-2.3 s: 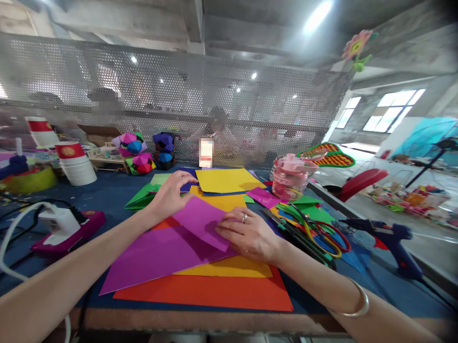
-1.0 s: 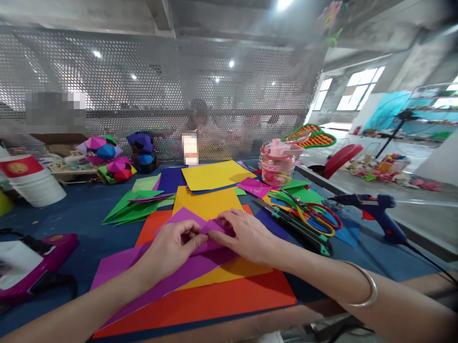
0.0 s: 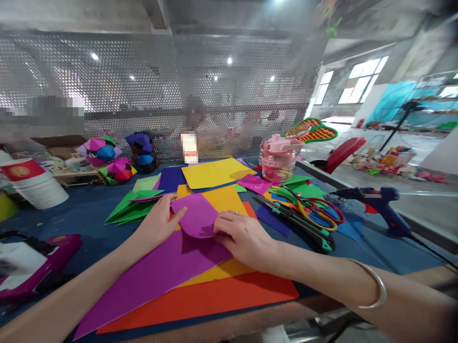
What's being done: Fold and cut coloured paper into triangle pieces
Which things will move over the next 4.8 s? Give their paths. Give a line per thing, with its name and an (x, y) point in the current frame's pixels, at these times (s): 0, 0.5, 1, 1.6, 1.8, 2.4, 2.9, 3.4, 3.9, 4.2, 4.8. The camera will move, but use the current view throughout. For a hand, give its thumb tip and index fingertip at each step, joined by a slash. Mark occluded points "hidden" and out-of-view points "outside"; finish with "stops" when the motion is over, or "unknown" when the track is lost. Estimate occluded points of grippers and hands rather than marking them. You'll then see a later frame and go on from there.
small purple paper square: (196, 215) (187, 217) (187, 204) (198, 215) (207, 225) (200, 222) (200, 228) (195, 225) (197, 225) stops
left hand: (187, 208)/(180, 199) (177, 192)/(175, 193) (183, 203)/(182, 197) (199, 217)/(196, 187) (204, 225)/(205, 213) (191, 212)/(190, 218) (196, 217)/(190, 220) (188, 212)/(183, 215) stops
right hand: (220, 233)/(215, 238) (223, 230)/(218, 240) (213, 223)/(227, 226) (216, 222)/(223, 222) (216, 228)/(221, 233) (214, 219)/(214, 217) (212, 222)/(216, 222) (220, 211)/(206, 206) (220, 210)/(212, 210) (221, 209)/(213, 213) (230, 202)/(218, 212)

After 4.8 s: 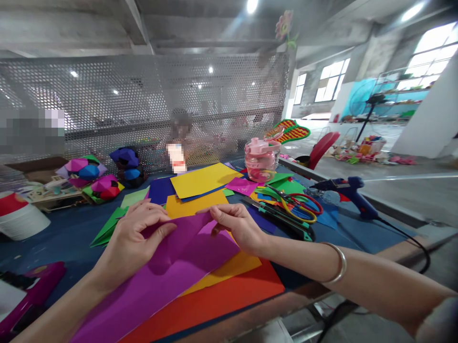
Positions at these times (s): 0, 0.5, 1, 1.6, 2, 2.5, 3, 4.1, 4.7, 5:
small purple paper square: (183, 234) (180, 232) (186, 248) (186, 255) (185, 256) (190, 262) (190, 265) (184, 251) (187, 254) (186, 257)
left hand: (174, 222)/(171, 227) (172, 220)/(169, 225) (181, 233)/(178, 244) (184, 240)/(183, 246) (184, 240)/(180, 249) (191, 247)/(187, 255) (191, 247)/(195, 243) (194, 264)/(199, 257) (184, 236)/(180, 246) (185, 239)/(182, 247)
right hand: (210, 208)/(201, 220) (210, 203)/(203, 213) (192, 241)/(197, 241) (193, 240)/(198, 244) (193, 242)/(200, 247) (196, 245)/(198, 252) (202, 247)/(200, 251) (201, 239)/(205, 247) (193, 243)/(204, 243) (193, 246)/(205, 246)

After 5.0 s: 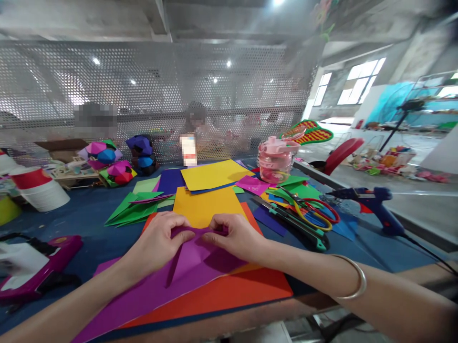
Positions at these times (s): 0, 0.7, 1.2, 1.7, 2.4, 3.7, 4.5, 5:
small purple paper square: (195, 248) (195, 257) (199, 259) (199, 252) (191, 241) (189, 238) (188, 243) (198, 254)
left hand: (194, 230)/(191, 237) (199, 240)/(198, 243) (196, 245)/(209, 240) (191, 264)/(207, 275) (188, 222)/(185, 231) (182, 218)/(179, 225) (186, 221)/(184, 232) (199, 233)/(196, 242)
right hand: (202, 238)/(213, 240) (203, 240)/(206, 243) (202, 242)/(204, 242) (205, 241)/(209, 245) (200, 236)/(212, 234) (204, 224)/(215, 233) (208, 213)/(217, 229) (203, 233)/(205, 238)

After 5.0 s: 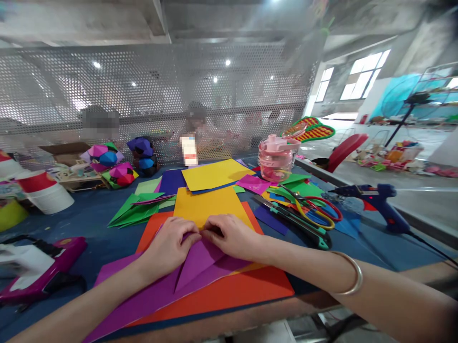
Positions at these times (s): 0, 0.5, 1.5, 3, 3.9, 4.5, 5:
small purple paper square: (198, 253) (196, 256) (186, 254) (203, 256) (211, 249) stops
left hand: (200, 232)/(197, 241) (200, 232)/(198, 241) (158, 319)/(184, 293) (195, 271)/(201, 265) (195, 274)/(202, 262) (193, 271)/(206, 254) (197, 276)/(206, 257)
right hand: (204, 232)/(205, 237) (205, 241)/(205, 238) (203, 241)/(207, 239) (216, 241)/(205, 242) (215, 314)/(213, 293) (229, 296)/(236, 261) (236, 279)/(243, 248)

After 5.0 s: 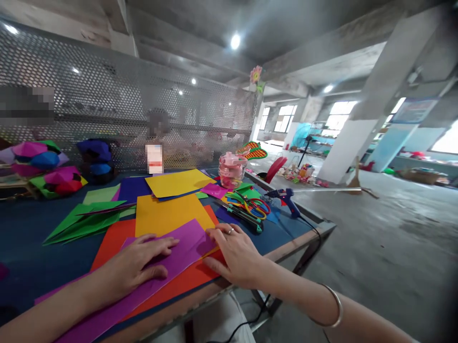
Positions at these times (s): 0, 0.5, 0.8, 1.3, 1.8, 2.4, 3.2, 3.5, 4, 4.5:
small purple paper square: (180, 245) (169, 247) (174, 246) (161, 253) (158, 254) (171, 247) (171, 247) (169, 248) (160, 256) (165, 251)
yellow and red handled scissors: (251, 206) (251, 206) (251, 192) (170, 233) (169, 232) (197, 212) (203, 210) (196, 213) (162, 234) (200, 209)
left hand: (166, 270)/(173, 253) (169, 272)/(177, 246) (171, 269)/(178, 242) (166, 275)/(172, 237) (166, 277)/(172, 245) (164, 277)/(168, 222) (161, 279)/(168, 224) (164, 278)/(168, 222) (160, 292)/(167, 234) (162, 287)/(168, 222)

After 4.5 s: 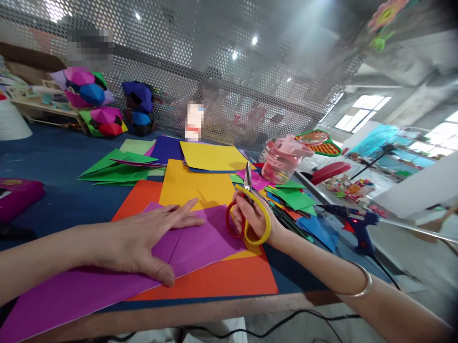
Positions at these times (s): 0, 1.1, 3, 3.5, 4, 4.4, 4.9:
small purple paper square: (189, 237) (177, 239) (187, 240) (191, 232) (185, 232) (186, 224) (184, 224)
yellow and red handled scissors: (248, 205) (184, 233) (265, 211) (297, 207) (302, 212) stops
left hand: (178, 283)/(199, 202) (169, 290)/(196, 218) (156, 312)/(204, 214) (188, 246)/(202, 204) (180, 241)/(196, 191) (184, 229)/(195, 191) (185, 222)/(194, 192)
right hand: (235, 195)/(236, 203) (157, 233)/(169, 223) (244, 207)/(248, 207) (297, 205)/(297, 202) (198, 246)/(196, 224) (198, 222)/(201, 213) (187, 246)/(200, 210)

